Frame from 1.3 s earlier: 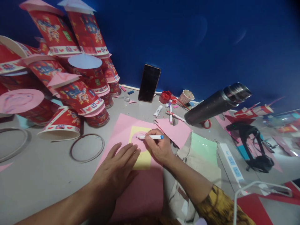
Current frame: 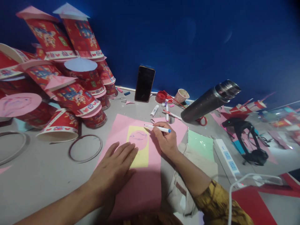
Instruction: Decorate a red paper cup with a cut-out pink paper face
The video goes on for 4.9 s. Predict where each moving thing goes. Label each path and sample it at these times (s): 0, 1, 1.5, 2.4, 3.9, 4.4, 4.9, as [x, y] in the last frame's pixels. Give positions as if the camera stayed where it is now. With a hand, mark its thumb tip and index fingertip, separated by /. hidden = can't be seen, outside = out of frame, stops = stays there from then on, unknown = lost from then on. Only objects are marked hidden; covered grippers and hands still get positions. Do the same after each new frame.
white marker with blue end: [158, 128] [171, 126] [174, 131] stops
white marker with red tip: [174, 116] [174, 116] [174, 115] [168, 120] [147, 138] stops
left hand: [131, 163]/[138, 151] [133, 165]/[139, 152] [131, 164]/[139, 154] [133, 165]/[140, 154] stops
right hand: [154, 128]/[153, 127] [172, 127]/[170, 124] [179, 118]/[177, 114] [167, 126]/[167, 117] [142, 137]/[143, 138] stops

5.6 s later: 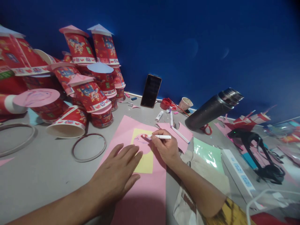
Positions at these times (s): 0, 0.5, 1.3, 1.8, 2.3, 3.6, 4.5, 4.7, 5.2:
white marker with red tip: [157, 137] [156, 137] [155, 137] [157, 137] [158, 136] [160, 136] [164, 135] [160, 136] [159, 135]
right hand: [152, 135]/[152, 137] [151, 135]/[151, 137] [149, 137]/[149, 138] [151, 136]/[151, 138] [152, 135]/[152, 137] [153, 135]/[154, 137] [158, 134]/[158, 137] [154, 135]/[155, 137] [153, 135]/[154, 137]

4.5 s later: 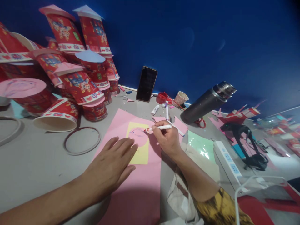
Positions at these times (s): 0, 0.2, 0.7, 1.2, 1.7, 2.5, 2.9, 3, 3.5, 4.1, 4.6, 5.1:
white marker with red tip: [158, 128] [154, 129] [154, 128] [158, 128] [159, 129] [147, 131] [146, 132] [146, 132] [147, 133] [151, 134] stops
right hand: [153, 127]/[153, 130] [149, 128]/[149, 130] [148, 128]/[149, 131] [153, 128]/[153, 130] [155, 127]/[155, 131] [142, 132]/[141, 132] [140, 133]/[139, 133] [141, 133]/[141, 134] [142, 134]/[142, 135] [146, 134]/[146, 135] stops

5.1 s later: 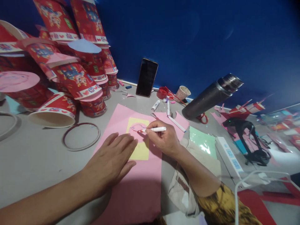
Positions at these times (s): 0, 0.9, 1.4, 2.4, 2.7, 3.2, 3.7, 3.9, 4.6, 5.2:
white marker with red tip: [152, 130] [158, 128] [160, 126] [160, 123] [162, 122] [152, 127] [147, 128] stops
right hand: [147, 130]/[148, 132] [154, 128]/[154, 131] [155, 126]/[156, 129] [156, 123]/[155, 124] [158, 121]/[158, 122] [149, 127]/[148, 128] [144, 128]/[142, 128] [143, 129]/[141, 128] stops

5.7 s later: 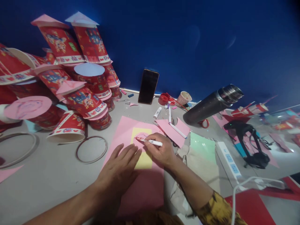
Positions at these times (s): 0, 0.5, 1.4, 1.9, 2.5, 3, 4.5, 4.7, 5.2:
white marker with red tip: [150, 141] [153, 140] [148, 142] [151, 141] [149, 142] [163, 133] [155, 138] [154, 137] [154, 135]
pink paper circle with drawing: [142, 142] [142, 142] [142, 142] [142, 142] [142, 142] [142, 142] [142, 150] [143, 150] [143, 154]
left hand: [137, 167]/[141, 153] [134, 164]/[141, 152] [136, 165]/[141, 152] [136, 165]/[141, 152] [136, 166]/[141, 152] [137, 167]/[142, 152] [135, 157]/[139, 138] [136, 157]/[138, 135] [136, 156]/[137, 132]
right hand: [146, 141]/[144, 142] [150, 141]/[149, 141] [143, 141]/[142, 142] [146, 141]/[144, 141] [144, 141]/[142, 141] [160, 133]/[157, 131] [152, 148]/[148, 139] [151, 149]/[147, 138] [149, 148]/[148, 137]

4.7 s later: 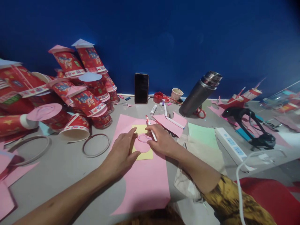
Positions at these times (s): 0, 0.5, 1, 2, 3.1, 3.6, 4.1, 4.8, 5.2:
white marker with red tip: [151, 129] [150, 126] [153, 126] [153, 124] [162, 122] [152, 132] stops
pink paper circle with drawing: [143, 143] [143, 145] [139, 136] [138, 133] [141, 133] stops
left hand: [136, 149]/[137, 129] [137, 148]/[135, 126] [135, 140]/[127, 125] [137, 141]/[135, 135] [144, 158]/[146, 142] stops
right hand: [150, 140]/[145, 131] [147, 138]/[145, 129] [150, 136]/[149, 127] [148, 134]/[149, 125] [158, 123]/[155, 120] [149, 132]/[149, 132] [147, 133]/[147, 133] stops

